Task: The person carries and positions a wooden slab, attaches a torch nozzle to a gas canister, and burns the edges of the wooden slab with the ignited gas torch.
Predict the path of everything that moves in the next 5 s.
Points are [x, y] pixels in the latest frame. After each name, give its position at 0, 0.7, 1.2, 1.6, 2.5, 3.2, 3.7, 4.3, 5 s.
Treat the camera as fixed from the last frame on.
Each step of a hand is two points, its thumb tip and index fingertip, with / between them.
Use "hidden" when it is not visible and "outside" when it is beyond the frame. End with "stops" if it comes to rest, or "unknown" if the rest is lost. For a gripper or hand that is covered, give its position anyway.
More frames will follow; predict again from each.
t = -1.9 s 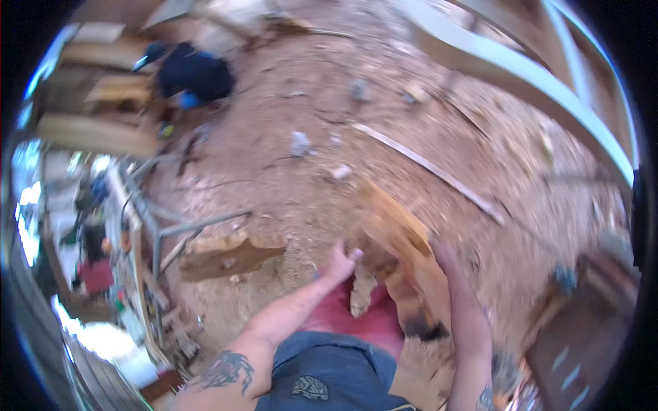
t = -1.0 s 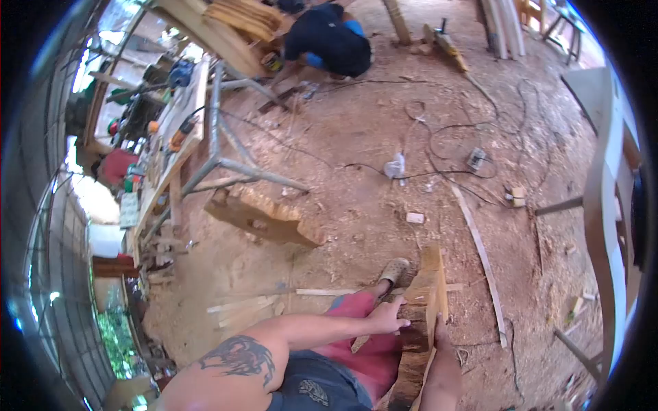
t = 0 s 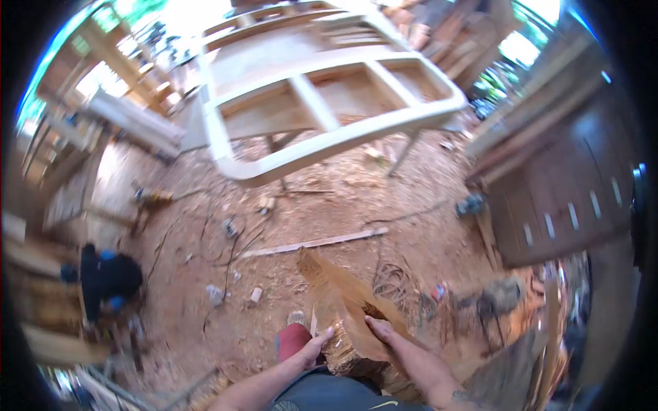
large irregular wooden slab with a hole: [352, 313] [358, 389] outside outside outside outside outside outside outside
left hand: [329, 330]/[337, 335] [369, 367]/[363, 382] outside outside outside outside outside outside outside
right hand: [366, 317]/[368, 323] [367, 387]/[355, 383] outside outside unknown

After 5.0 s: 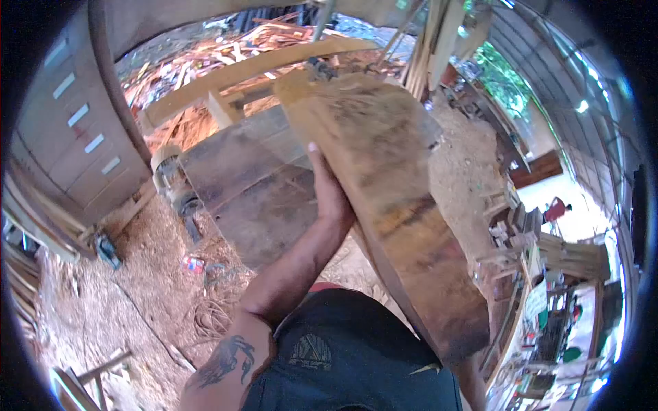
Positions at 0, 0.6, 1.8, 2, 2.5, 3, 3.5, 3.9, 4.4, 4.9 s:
large irregular wooden slab with a hole: [386, 200] [336, 244] [322, 272] [321, 270] [295, 238] [274, 226] [281, 221] stops
left hand: [311, 147]/[348, 138] [292, 200]/[328, 198] [238, 337]/[262, 325] [237, 336]/[257, 323] [202, 275]/[213, 274] [197, 247]/[192, 250] [226, 264]/[211, 249] [287, 331]/[286, 323] [351, 361]/[347, 360] [379, 339]/[378, 341]
right hand: [469, 281]/[453, 272] [484, 312]/[465, 296] [417, 343]/[409, 338] [407, 340]/[394, 335] [355, 321]/[347, 317] [313, 310]/[300, 309] [367, 322]/[362, 321] [366, 395]/[361, 388] outside [402, 393]/[397, 394]

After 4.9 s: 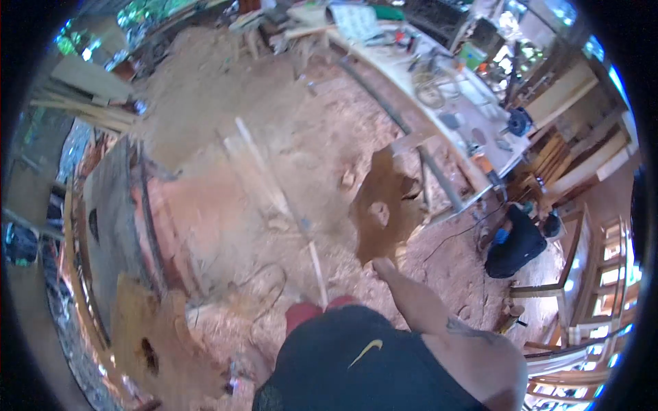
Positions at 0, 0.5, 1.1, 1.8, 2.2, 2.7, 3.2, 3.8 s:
black and red gas canister: [411, 44] [411, 44] [411, 44] [411, 44] [411, 44] [414, 45] [417, 42] [398, 28]
blue torch nozzle with metal tip: hidden [401, 47] [401, 47] [401, 47] [401, 47] [401, 47] [406, 47] [401, 13]
left hand: [236, 327]/[244, 323] [235, 287]/[240, 291] [242, 149]/[248, 157] [333, 70]/[330, 71] [302, 63]/[304, 54] [389, 27]/[389, 28] [406, 45]/[406, 41] [403, 7]/[401, 11]
right hand: [370, 263]/[371, 268] [335, 242]/[337, 237] [324, 94]/[324, 97] [341, 35]/[343, 38] [378, 59]/[383, 61] [408, 39]/[421, 41] [413, 33]/[423, 35] [390, 19]/[404, 21]

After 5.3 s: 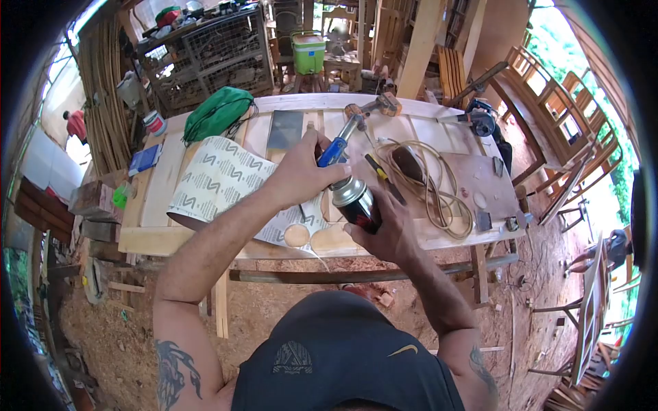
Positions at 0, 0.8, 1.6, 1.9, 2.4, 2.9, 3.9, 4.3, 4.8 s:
black and red gas canister: [358, 206] [363, 211] [373, 219] [370, 221] [368, 222] [369, 216] [381, 210] stops
blue torch nozzle with metal tip: [335, 149] [339, 152] [303, 167] [294, 161] [291, 161] [290, 172] [304, 181] [305, 183] [312, 183]
left hand: [346, 168]/[329, 150] [349, 174]/[334, 151] [312, 166]/[316, 156] [296, 165]/[309, 142] [280, 158]/[308, 139] [271, 153]/[304, 147] [287, 161]/[319, 177] [288, 163]/[319, 181] [297, 160]/[327, 179]
right hand: [352, 226]/[367, 186] [356, 234]/[368, 191] [372, 232]/[362, 196] [368, 236]/[359, 199] [365, 238]/[359, 198] [356, 224]/[369, 205] [317, 225]/[325, 188] [317, 222]/[328, 192] [325, 227]/[326, 192]

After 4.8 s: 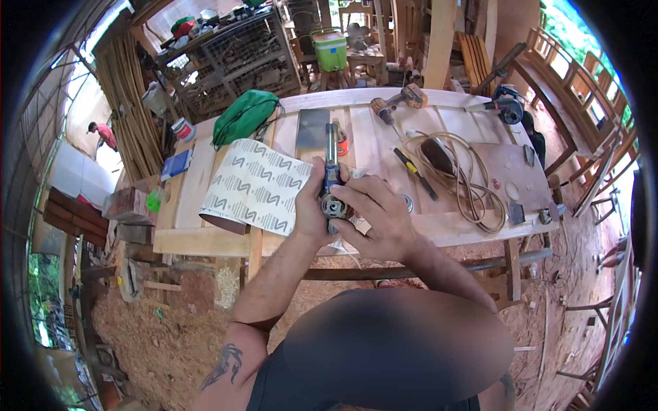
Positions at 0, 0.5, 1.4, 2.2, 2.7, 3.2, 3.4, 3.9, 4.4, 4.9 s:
black and red gas canister: [405, 204] [405, 204] [359, 187] [365, 204] [368, 217] [360, 215] [360, 217] [365, 218] stops
blue torch nozzle with metal tip: [333, 181] [310, 184] [311, 174] [332, 177] [330, 181] [329, 184] [332, 182] [336, 171] stops
left hand: [314, 159]/[344, 176] [294, 172]/[319, 168] [314, 164]/[308, 158] [323, 165]/[333, 162] [331, 171]/[342, 168] [332, 174]/[339, 176] [333, 176]/[340, 181] [340, 188]/[344, 186] [347, 190]/[348, 186] [349, 197]/[346, 182]
right hand: [344, 224]/[341, 189] [421, 214]/[436, 187] [364, 218]/[370, 179] [368, 229]/[371, 198] [372, 237]/[370, 218] [366, 241]/[371, 215] [366, 244]/[372, 215] [368, 247]/[372, 213] stops

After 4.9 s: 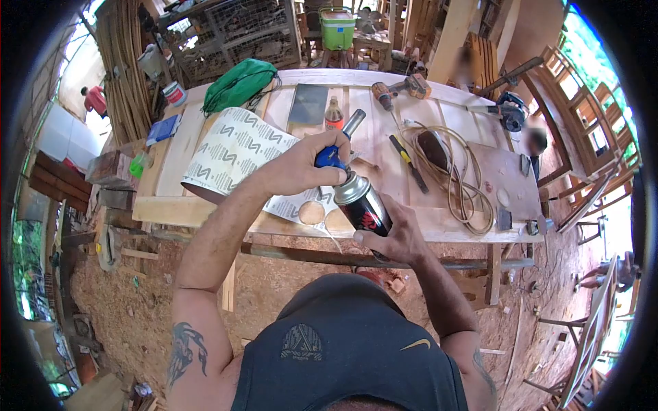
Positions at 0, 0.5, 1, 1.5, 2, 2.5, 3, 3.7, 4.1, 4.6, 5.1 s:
black and red gas canister: [364, 208] [365, 209] [368, 211] [368, 208] [369, 204] [367, 201] [375, 213] [367, 230] [362, 233] [377, 255] [442, 294]
blue torch nozzle with metal tip: [334, 151] [336, 151] [338, 149] [342, 150] [347, 151] [350, 153] [353, 151] [350, 162] [352, 169] [383, 196] [457, 259]
left hand: [343, 181]/[342, 164] [345, 176]/[345, 160] [352, 171]/[353, 157] [353, 173]/[355, 159] [358, 167]/[358, 161] [360, 154]/[363, 154] [361, 160]/[364, 160] [354, 181]/[360, 176] [359, 181]/[362, 180] [387, 207]/[386, 176] [456, 291]/[464, 246]
right hand: [359, 236]/[367, 197] [360, 235]/[369, 196] [360, 234]/[371, 196] [361, 232]/[378, 193] [361, 229]/[382, 193] [359, 224]/[383, 188] [366, 231]/[374, 200] [364, 248]/[358, 215] [350, 245]/[362, 212] [367, 233]/[380, 211] [436, 285]/[462, 255]

